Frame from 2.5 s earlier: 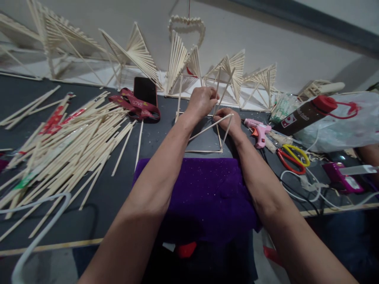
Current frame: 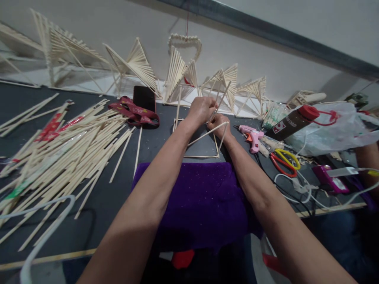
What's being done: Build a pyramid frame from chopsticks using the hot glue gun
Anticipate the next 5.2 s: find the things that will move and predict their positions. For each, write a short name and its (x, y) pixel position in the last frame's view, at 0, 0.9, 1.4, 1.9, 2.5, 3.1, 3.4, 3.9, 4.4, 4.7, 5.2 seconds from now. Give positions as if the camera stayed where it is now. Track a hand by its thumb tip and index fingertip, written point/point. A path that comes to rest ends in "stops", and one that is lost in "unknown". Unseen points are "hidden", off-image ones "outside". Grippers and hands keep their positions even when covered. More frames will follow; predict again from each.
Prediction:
right hand: (210, 122)/(209, 123) (217, 119)/(212, 116) (212, 116)/(212, 118) (213, 116)/(213, 120) (212, 117)/(212, 119) (212, 117)/(211, 119) (209, 123)/(211, 119) (209, 123)/(208, 123) stops

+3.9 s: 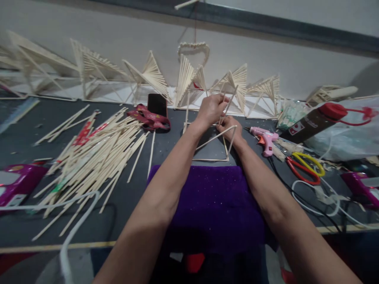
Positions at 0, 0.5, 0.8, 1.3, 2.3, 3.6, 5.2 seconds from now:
left hand: (224, 104)/(229, 104) (221, 105)/(228, 104) (222, 108)/(230, 100) (221, 102)/(226, 102) (221, 102)/(226, 103) (223, 101)/(225, 99) (241, 78)/(236, 77)
right hand: (218, 125)/(218, 125) (220, 126)/(218, 125) (220, 126)/(218, 125) (220, 126)/(218, 125) (220, 124)/(217, 124) (242, 104)/(238, 111) (263, 72)/(253, 90)

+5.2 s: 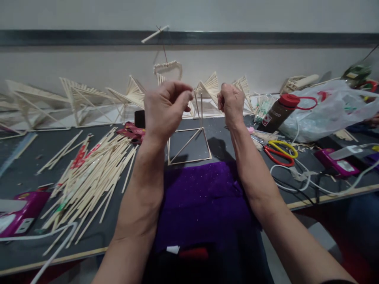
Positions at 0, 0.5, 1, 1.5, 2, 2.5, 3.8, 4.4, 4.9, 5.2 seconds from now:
wooden chopstick: (201, 109) (201, 109) (202, 108) (203, 113) (205, 115) (204, 116) (203, 120) (202, 124) (203, 129) (204, 133)
left hand: (193, 92)/(192, 91) (199, 121)/(199, 117) (205, 123)/(203, 120) (205, 122)/(205, 118) (205, 117)/(206, 112) (207, 133)/(207, 122) (205, 132)/(207, 123) (206, 135)/(202, 119) (210, 133)/(205, 122) (212, 132)/(205, 125)
right hand: (219, 80)/(218, 95) (211, 98)/(212, 100) (204, 100)/(202, 94) (199, 98)/(198, 99) (203, 102)/(202, 104) (203, 104)/(201, 105) (203, 112)/(202, 113) (202, 117)/(200, 116) (201, 125)/(200, 124) (200, 126)/(200, 125)

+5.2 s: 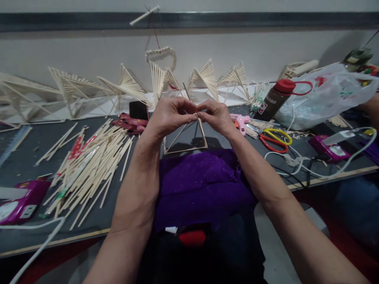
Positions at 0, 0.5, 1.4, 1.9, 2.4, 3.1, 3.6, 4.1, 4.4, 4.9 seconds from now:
left hand: (204, 118)/(197, 112) (208, 117)/(198, 112) (204, 117)/(198, 112) (202, 115)/(197, 113) (200, 114)/(197, 111) (197, 114)/(196, 109) (198, 113)/(197, 109) (195, 112)/(195, 110) stops
right hand: (193, 114)/(193, 113) (192, 114)/(193, 114) (191, 113)/(192, 114) (192, 113)/(192, 114) (192, 113)/(191, 113) (193, 112)/(191, 113) (192, 111)/(191, 112) (192, 111)/(191, 112) (193, 112)/(192, 113) (212, 96)/(211, 102)

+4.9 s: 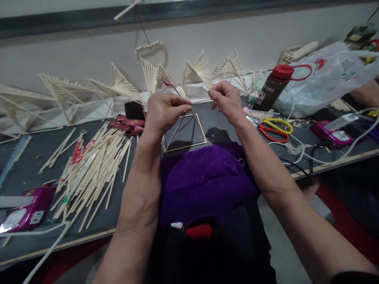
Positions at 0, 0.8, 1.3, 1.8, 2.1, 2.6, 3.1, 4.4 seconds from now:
pink hot glue gun: (246, 114) (246, 114) (246, 114) (246, 114) (246, 114) (246, 114) (246, 114) (240, 96)
wooden chopstick: (194, 121) (195, 118) (194, 116) (197, 117) (198, 116) (200, 116) (194, 116) (193, 116)
right hand: (207, 89)/(207, 95) (203, 116)/(201, 118) (206, 117)/(201, 117) (201, 116)/(200, 117) (199, 118)/(200, 118) (202, 121)/(201, 121) (233, 89)/(236, 87) (240, 104)/(241, 105)

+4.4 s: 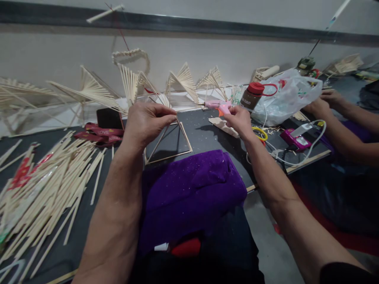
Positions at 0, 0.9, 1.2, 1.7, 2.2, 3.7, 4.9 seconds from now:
pink hot glue gun: (223, 108) (208, 107) (203, 111) stops
chopstick pyramid frame: (168, 137) (177, 137) (177, 138) stops
wooden chopstick: (178, 127) (183, 120) stops
right hand: (223, 115)/(224, 116) (210, 103)/(205, 116) (204, 108)/(203, 120) stops

